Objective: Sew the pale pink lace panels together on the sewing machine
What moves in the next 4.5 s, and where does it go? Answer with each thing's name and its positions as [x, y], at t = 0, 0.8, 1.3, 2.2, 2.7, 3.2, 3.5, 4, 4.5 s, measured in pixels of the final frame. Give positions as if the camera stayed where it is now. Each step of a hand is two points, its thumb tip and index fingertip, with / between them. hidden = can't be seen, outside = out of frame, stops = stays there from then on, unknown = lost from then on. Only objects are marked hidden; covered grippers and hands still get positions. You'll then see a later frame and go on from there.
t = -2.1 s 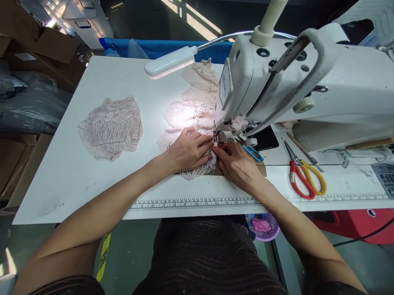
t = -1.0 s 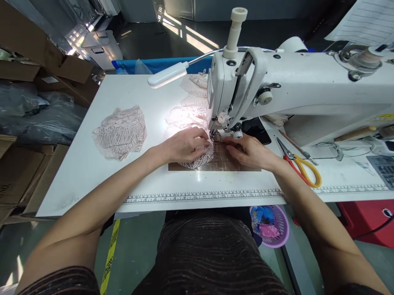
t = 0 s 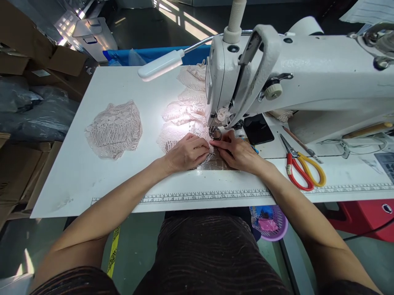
pale pink lace panel: [185, 141] [184, 142] [183, 141] [182, 137] [183, 136] [183, 132] stops
left hand: [208, 153]/[208, 155] [208, 159]/[208, 160] [208, 165]/[207, 160] [207, 160]/[209, 149] [207, 156]/[208, 145] [207, 153]/[208, 141] [208, 154]/[209, 138] [208, 154]/[209, 136] [207, 149]/[205, 137]
right hand: [220, 151]/[209, 144] [224, 148]/[211, 142] [218, 156]/[208, 150] [217, 148]/[209, 141] [219, 149]/[210, 144] [220, 149]/[211, 141] [225, 139]/[222, 145] [223, 142]/[225, 142] [228, 141]/[226, 142]

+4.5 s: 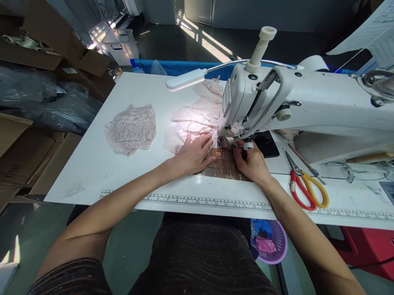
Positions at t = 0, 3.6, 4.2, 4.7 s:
pale pink lace panel: [193, 136] [197, 128] stops
right hand: [235, 151]/[233, 152] [236, 170]/[228, 164] [233, 176]/[227, 168] [232, 178]/[229, 169]

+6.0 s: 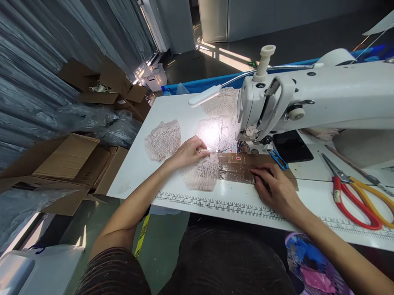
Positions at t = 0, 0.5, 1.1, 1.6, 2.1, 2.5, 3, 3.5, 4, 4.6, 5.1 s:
pale pink lace panel: [217, 135] [217, 135] [219, 132] [223, 121] [223, 127] stops
pale pink lace panel: [200, 170] [219, 201] [210, 175] [212, 174] [211, 176] [209, 177] [208, 175] [215, 167] [215, 164] [215, 161] [214, 164]
left hand: [207, 151]/[204, 152] [236, 192]/[238, 194] [216, 142]/[218, 140] [228, 134]/[233, 136] [221, 181]/[227, 168] [225, 163]/[228, 161] [225, 159]/[222, 161] [233, 149]/[228, 151] [228, 190]/[230, 182] [231, 177]/[234, 176] [231, 177]/[233, 176]
right hand: [256, 178]/[250, 171] [244, 186]/[233, 170] [241, 169]/[233, 158] [245, 162]/[242, 157] [254, 155]/[252, 152] [253, 156]/[248, 155] [224, 167]/[226, 171] [222, 170]/[229, 175] [246, 163]/[236, 154] [245, 163]/[235, 154] [245, 160]/[236, 151]

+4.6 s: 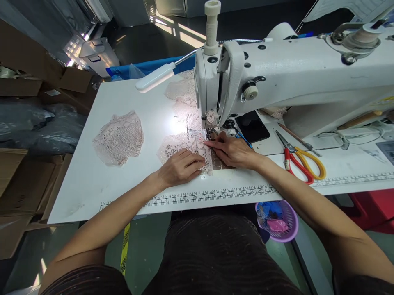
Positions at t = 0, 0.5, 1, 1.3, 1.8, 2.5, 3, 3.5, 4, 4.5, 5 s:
left hand: [203, 168]/[205, 167] [203, 169]/[204, 166] [201, 169]/[205, 165] [202, 168]/[206, 165] [205, 169]/[205, 154] [207, 159]/[204, 145] [207, 155]/[206, 142] stops
right hand: [215, 151]/[205, 143] [215, 148]/[206, 140] [222, 153]/[208, 149] [221, 156]/[206, 152] [220, 161]/[205, 160] [218, 160]/[206, 160] [216, 159]/[205, 155] stops

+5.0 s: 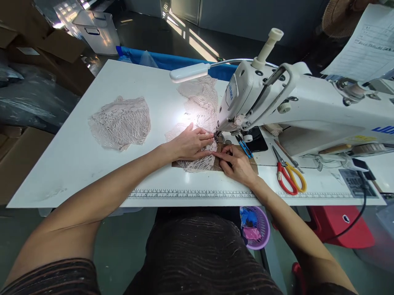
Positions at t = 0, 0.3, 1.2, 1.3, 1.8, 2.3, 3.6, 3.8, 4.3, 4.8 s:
left hand: [212, 154]/[214, 144] [212, 153]/[213, 143] [210, 152]/[215, 145] [210, 153]/[215, 145] [210, 152]/[214, 145] [212, 153]/[213, 144] [212, 153]/[214, 147] [212, 153]/[213, 150] [212, 147]/[214, 143] [214, 143]/[213, 136]
right hand: [222, 160]/[211, 155] [221, 161]/[211, 155] [220, 159]/[211, 154] [220, 160]/[211, 154] [220, 160]/[211, 153] [221, 161]/[210, 155] [219, 161]/[211, 154] [219, 161]/[211, 154] [221, 155]/[213, 150] [223, 151]/[216, 142]

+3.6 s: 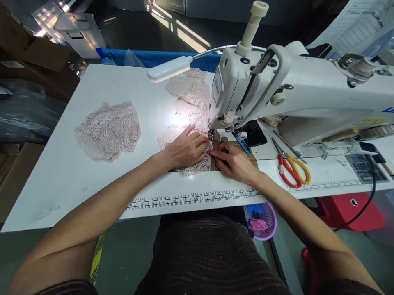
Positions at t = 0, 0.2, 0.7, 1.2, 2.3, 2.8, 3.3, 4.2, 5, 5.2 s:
pale pink lace panel: [187, 150] [187, 150] [186, 148] [187, 146] [188, 142] stops
left hand: [207, 154]/[209, 146] [207, 153]/[209, 150] [207, 147]/[209, 142] [208, 143]/[207, 135] [205, 158]/[207, 154] [204, 155]/[209, 151] [210, 153]/[210, 153] [207, 160]/[207, 162] stops
right hand: [216, 161]/[207, 155] [216, 161]/[207, 155] [217, 155]/[209, 150] [219, 150]/[211, 141] [218, 162]/[210, 158] [219, 163]/[210, 159] [225, 155]/[213, 151] [222, 161]/[210, 158] [221, 156]/[209, 151] [224, 154]/[211, 150]

